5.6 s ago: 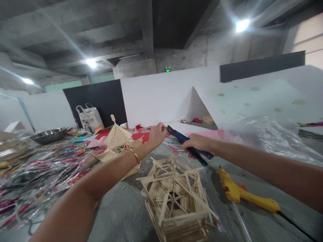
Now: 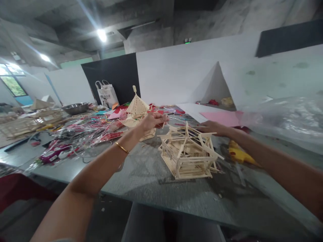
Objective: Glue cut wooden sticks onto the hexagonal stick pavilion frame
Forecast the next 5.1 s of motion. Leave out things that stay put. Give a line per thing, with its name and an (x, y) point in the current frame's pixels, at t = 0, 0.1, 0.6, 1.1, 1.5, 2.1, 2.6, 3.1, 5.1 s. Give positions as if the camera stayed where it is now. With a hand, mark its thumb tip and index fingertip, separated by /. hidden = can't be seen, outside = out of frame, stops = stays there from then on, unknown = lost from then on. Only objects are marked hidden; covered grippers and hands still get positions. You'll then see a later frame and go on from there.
thin wooden stick: (172, 119) (172, 123) (204, 135) (201, 144) (203, 145) (201, 147) (200, 147) (201, 148) (205, 114)
dark blue cutters: (198, 128) (206, 130) stops
left hand: (170, 119)/(168, 122) (173, 123)/(170, 126) (202, 139)/(200, 140) (198, 145)/(198, 145) (198, 147)/(199, 147) (197, 148)/(197, 149) (197, 148)/(197, 148) (198, 149)/(198, 148) (211, 119)/(204, 117)
right hand: (199, 129)/(202, 127) (208, 127)/(212, 124) (235, 126)/(237, 122) (232, 129)/(234, 127) (232, 130)/(233, 129) (231, 132)/(231, 131) stops

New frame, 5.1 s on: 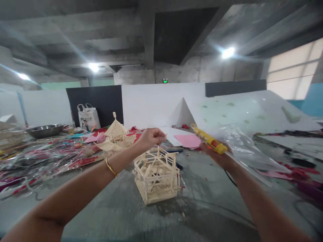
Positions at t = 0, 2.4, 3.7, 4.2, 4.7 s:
thin wooden stick: (164, 136) (169, 140) (160, 144) (163, 156) (162, 161)
yellow hot glue gun: hidden (198, 160) hidden (193, 163) (194, 165)
left hand: (167, 140)/(164, 139) (166, 133)/(165, 135) (160, 148)/(159, 148) (160, 159)/(161, 160) (159, 161)/(160, 163)

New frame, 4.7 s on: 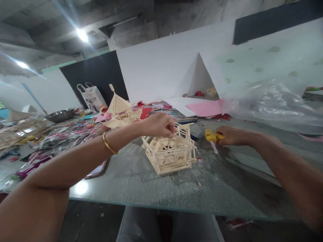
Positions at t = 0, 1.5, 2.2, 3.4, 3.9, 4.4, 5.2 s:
left hand: (170, 136)/(172, 138) (170, 139)/(173, 141) (170, 139)/(174, 141) (55, 148)/(63, 140) unknown

